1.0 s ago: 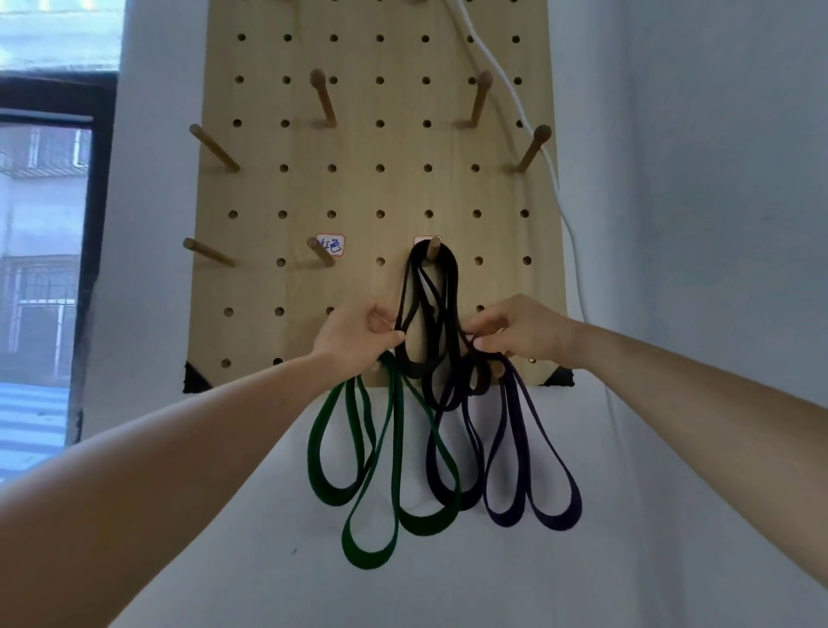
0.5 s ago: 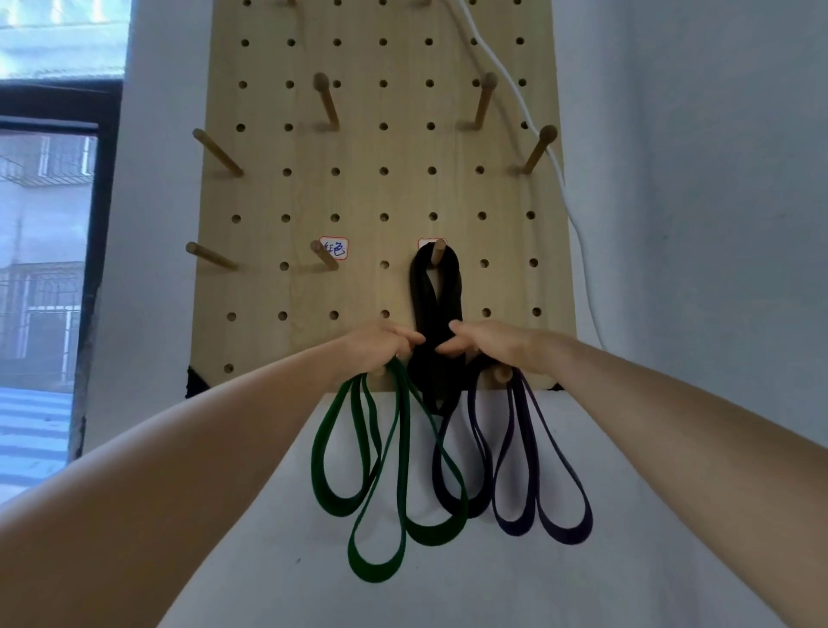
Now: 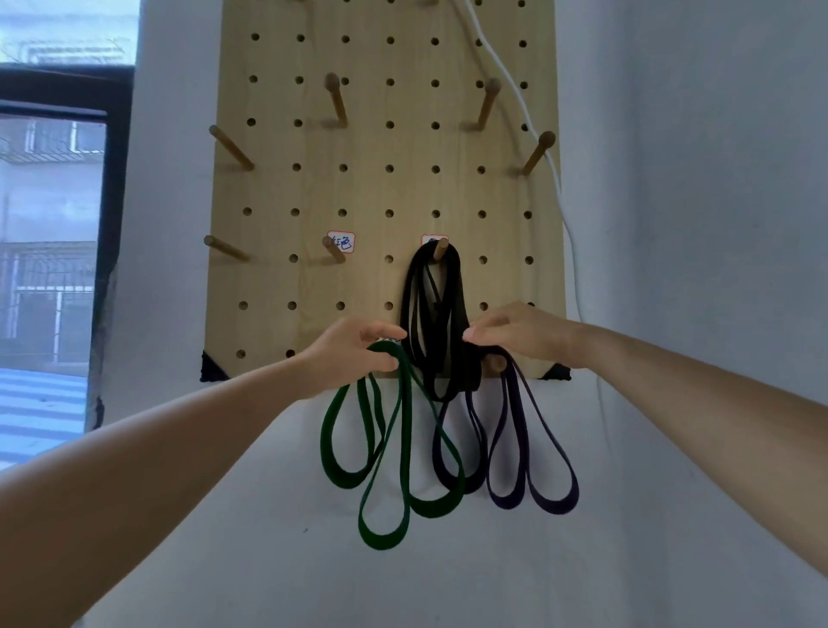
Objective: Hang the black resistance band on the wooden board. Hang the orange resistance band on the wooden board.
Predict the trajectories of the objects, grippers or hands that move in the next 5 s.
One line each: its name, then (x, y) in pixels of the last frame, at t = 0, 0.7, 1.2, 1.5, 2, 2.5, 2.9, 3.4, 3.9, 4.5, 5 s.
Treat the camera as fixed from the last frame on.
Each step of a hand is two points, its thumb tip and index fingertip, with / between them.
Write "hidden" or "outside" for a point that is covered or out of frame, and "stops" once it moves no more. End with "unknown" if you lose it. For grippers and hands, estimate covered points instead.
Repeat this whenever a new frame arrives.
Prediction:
orange resistance band: hidden hidden outside outside outside outside outside outside outside (338, 488) (330, 308)
left hand: (391, 364)/(405, 334) outside outside unknown
right hand: (464, 336)/(457, 347) outside outside unknown

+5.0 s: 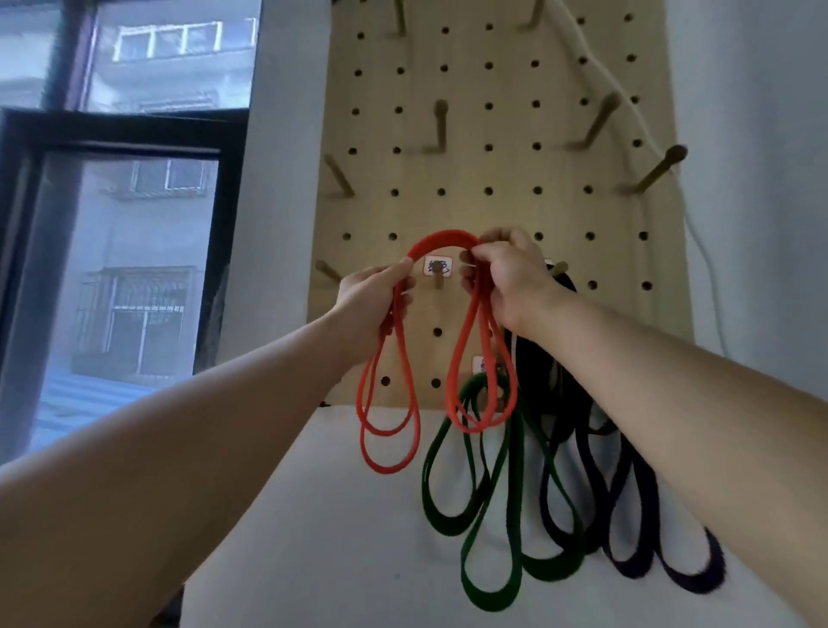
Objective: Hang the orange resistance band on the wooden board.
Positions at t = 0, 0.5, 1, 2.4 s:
orange resistance band: (437, 337) (438, 329) (436, 359) (439, 344)
left hand: (413, 264)/(414, 275) (417, 254)/(417, 260) (412, 313)/(421, 307) (462, 408)/(454, 408)
right hand: (477, 259)/(480, 243) (471, 266)/(471, 249) (466, 320)/(450, 300) (479, 318)/(466, 332)

